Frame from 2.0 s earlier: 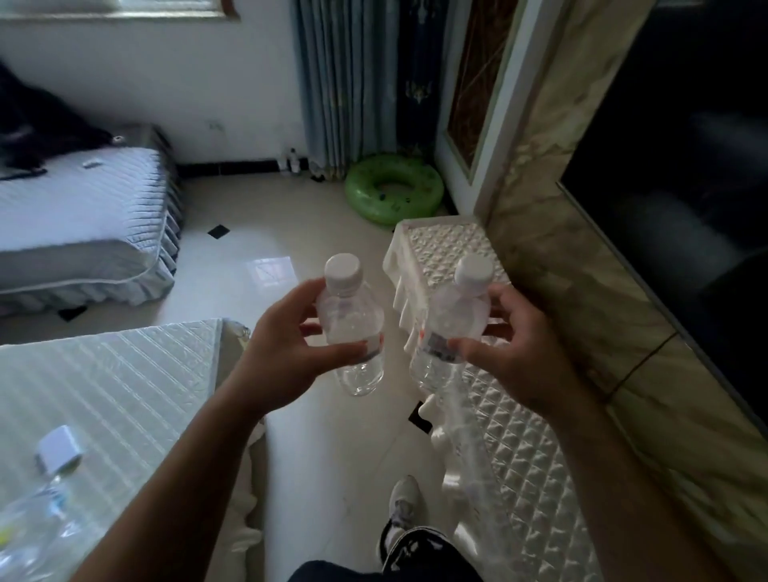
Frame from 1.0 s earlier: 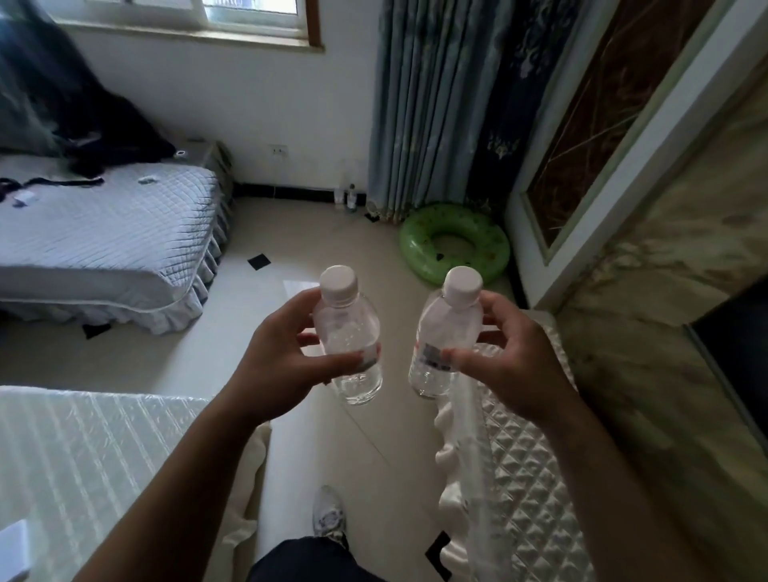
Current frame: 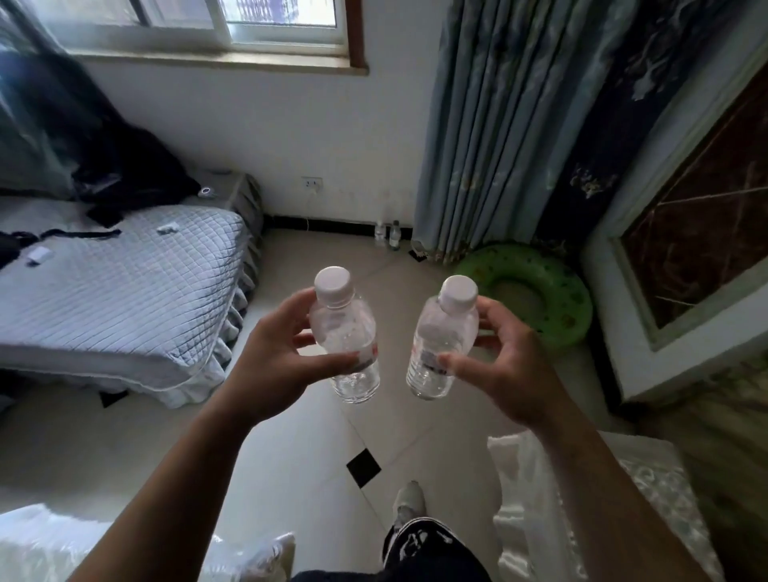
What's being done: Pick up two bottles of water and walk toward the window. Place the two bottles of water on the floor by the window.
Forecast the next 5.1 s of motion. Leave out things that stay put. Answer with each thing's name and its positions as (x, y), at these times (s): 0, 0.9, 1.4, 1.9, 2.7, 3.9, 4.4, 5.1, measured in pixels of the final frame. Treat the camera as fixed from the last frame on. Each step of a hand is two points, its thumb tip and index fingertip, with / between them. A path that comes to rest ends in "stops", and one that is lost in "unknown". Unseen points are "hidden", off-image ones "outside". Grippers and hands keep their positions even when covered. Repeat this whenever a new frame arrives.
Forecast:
clear water bottle with white cap: (346, 336) (313, 124) (287, 74) (306, 65) (318, 103) (347, 221) stops
clear water bottle with white cap: (443, 337) (369, 121) (330, 80) (330, 64) (337, 113) (359, 225) stops
left hand: (363, 361)/(346, 296) (323, 138)/(312, 115) (295, 83)/(288, 70) (311, 75)/(304, 60) (318, 111)/(322, 98) (347, 226)/(349, 218) (346, 234)/(348, 226) (345, 230)/(346, 219)
right hand: (439, 360)/(452, 304) (368, 136)/(375, 110) (330, 91)/(337, 76) (331, 76)/(332, 60) (335, 119)/(340, 112) (357, 230)/(361, 222) stops

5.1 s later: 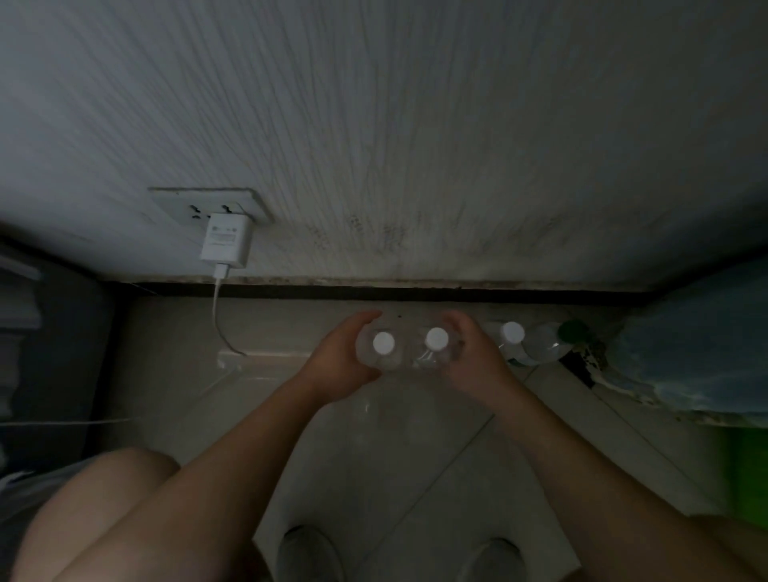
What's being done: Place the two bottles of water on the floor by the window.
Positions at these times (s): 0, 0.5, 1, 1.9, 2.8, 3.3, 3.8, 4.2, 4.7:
left hand: (382, 374)/(374, 312) (383, 322)/(355, 239) unknown
right hand: (425, 363)/(442, 315) (472, 329)/(498, 235) unknown

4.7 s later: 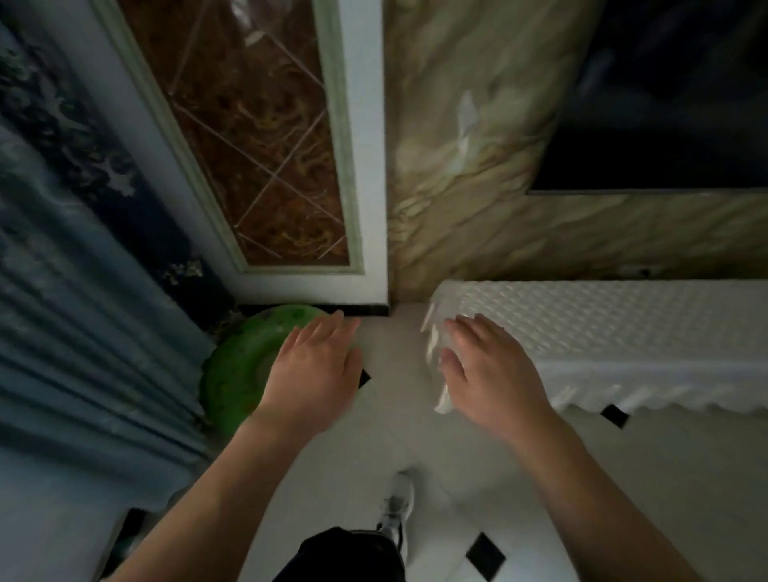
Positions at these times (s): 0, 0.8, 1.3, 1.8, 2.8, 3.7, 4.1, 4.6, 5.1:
left hand: (353, 347)/(352, 323) (510, 216)/(503, 215) (577, 213)/(560, 213) (733, 213)/(695, 209) outside outside outside outside outside
right hand: (449, 354)/(453, 337) (572, 230)/(574, 222) (645, 217)/(637, 213) outside outside outside outside outside outside

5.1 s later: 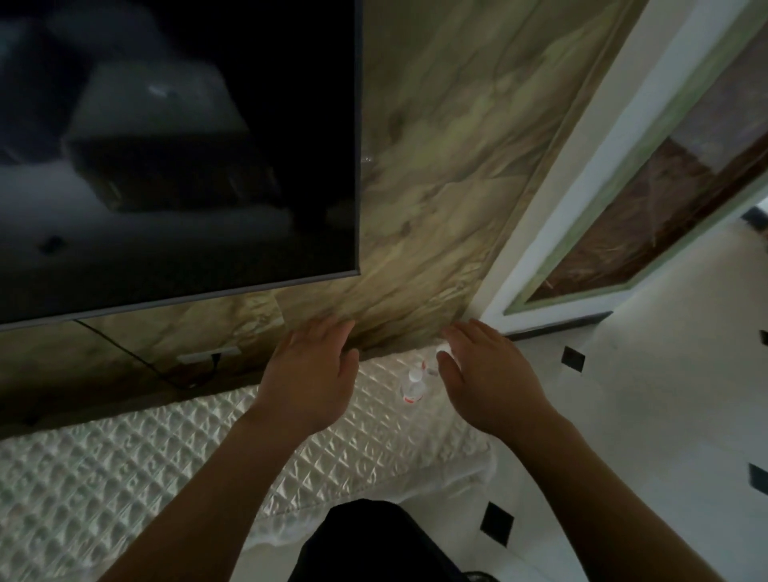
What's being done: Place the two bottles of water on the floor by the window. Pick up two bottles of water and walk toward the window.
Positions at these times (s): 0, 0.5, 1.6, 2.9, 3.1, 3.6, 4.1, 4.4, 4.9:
clear water bottle with white cap: (414, 384) (414, 384) hidden (407, 392) (405, 392) (412, 376) (430, 339) (451, 321) (461, 335)
clear water bottle with white cap: (439, 359) (439, 359) (439, 359) (436, 362) (438, 359) (455, 338) (487, 295) (517, 263) (548, 254)
left hand: (354, 347)/(349, 314) (398, 309)/(377, 289) (456, 336)/(419, 317) (425, 380)/(398, 382) (424, 380)/(398, 380) (436, 365)/(405, 360) (471, 329)/(432, 313) (503, 311)/(461, 289) (531, 325)/(485, 299)
right hand: (443, 352)/(444, 333) (476, 291)/(464, 272) (477, 311)/(461, 291) (433, 374)/(436, 350) (433, 371)/(436, 349) (454, 353)/(455, 329) (494, 312)/(491, 281) (527, 280)/(520, 241) (565, 275)/(560, 220)

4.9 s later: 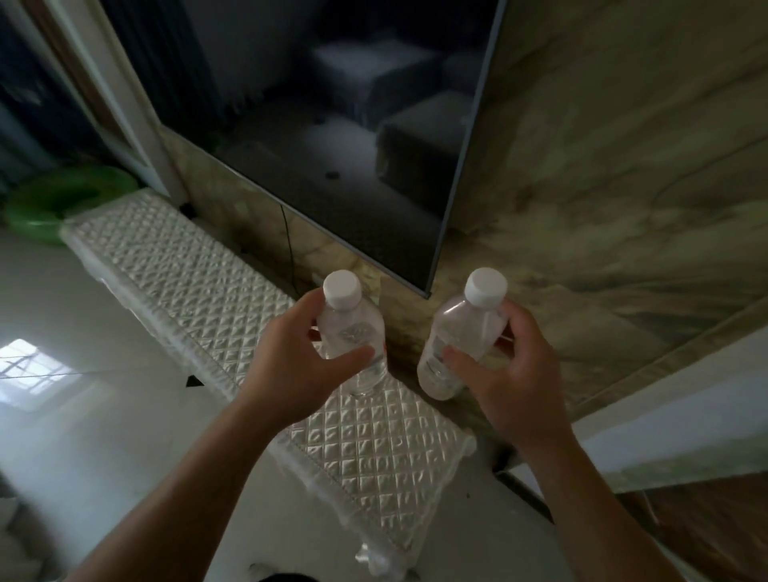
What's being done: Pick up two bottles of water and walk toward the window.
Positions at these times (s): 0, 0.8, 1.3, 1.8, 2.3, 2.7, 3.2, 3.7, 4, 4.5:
clear water bottle with white cap: (352, 332) outside outside outside outside outside outside outside outside outside
clear water bottle with white cap: (463, 335) (59, 320) outside outside outside outside outside outside outside outside
left hand: (373, 353)/(350, 295) outside outside outside outside outside outside outside outside outside
right hand: (442, 350)/(477, 303) (36, 348)/(88, 284) outside outside outside outside outside outside outside outside

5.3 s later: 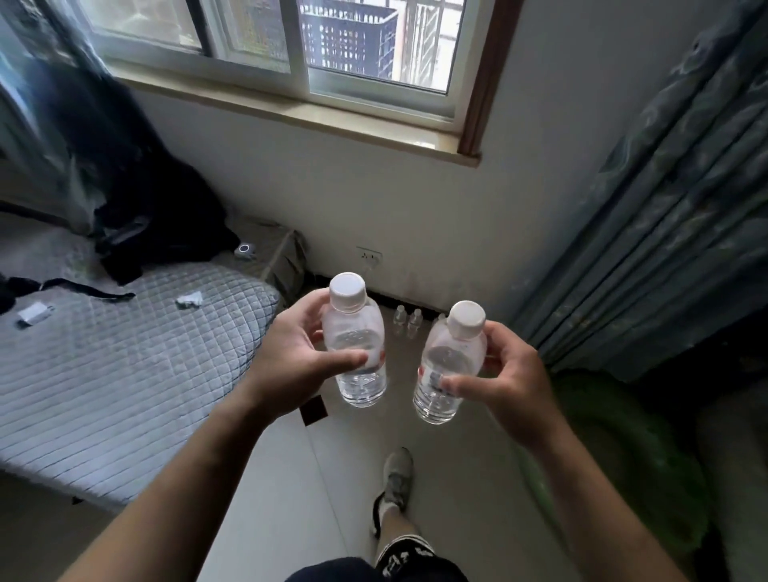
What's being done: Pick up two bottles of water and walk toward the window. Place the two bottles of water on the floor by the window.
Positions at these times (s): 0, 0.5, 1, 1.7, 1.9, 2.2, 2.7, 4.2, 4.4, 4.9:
clear water bottle with white cap: (355, 341) (378, 187) (346, 141) (352, 186) (358, 224) (362, 265) (364, 297) (363, 310) stops
clear water bottle with white cap: (450, 362) (432, 205) (391, 163) (377, 200) (379, 235) (382, 269) (379, 301) (377, 317) stops
left hand: (368, 358)/(355, 299) (385, 209)/(374, 179) (354, 163)/(351, 142) (357, 202)/(359, 186) (361, 239)/(363, 223) (362, 278)/(365, 262) (364, 307)/(367, 294) (363, 319)/(365, 303) (364, 316)/(366, 299) (374, 303)/(378, 285)
right hand: (441, 385)/(454, 332) (429, 224)/(432, 196) (390, 181)/(395, 157) (375, 212)/(380, 197) (377, 245)/(380, 231) (377, 279)/(382, 266) (372, 307)/(379, 297) (374, 321)/(380, 309) (371, 318)/(380, 305) (377, 311)/(385, 294)

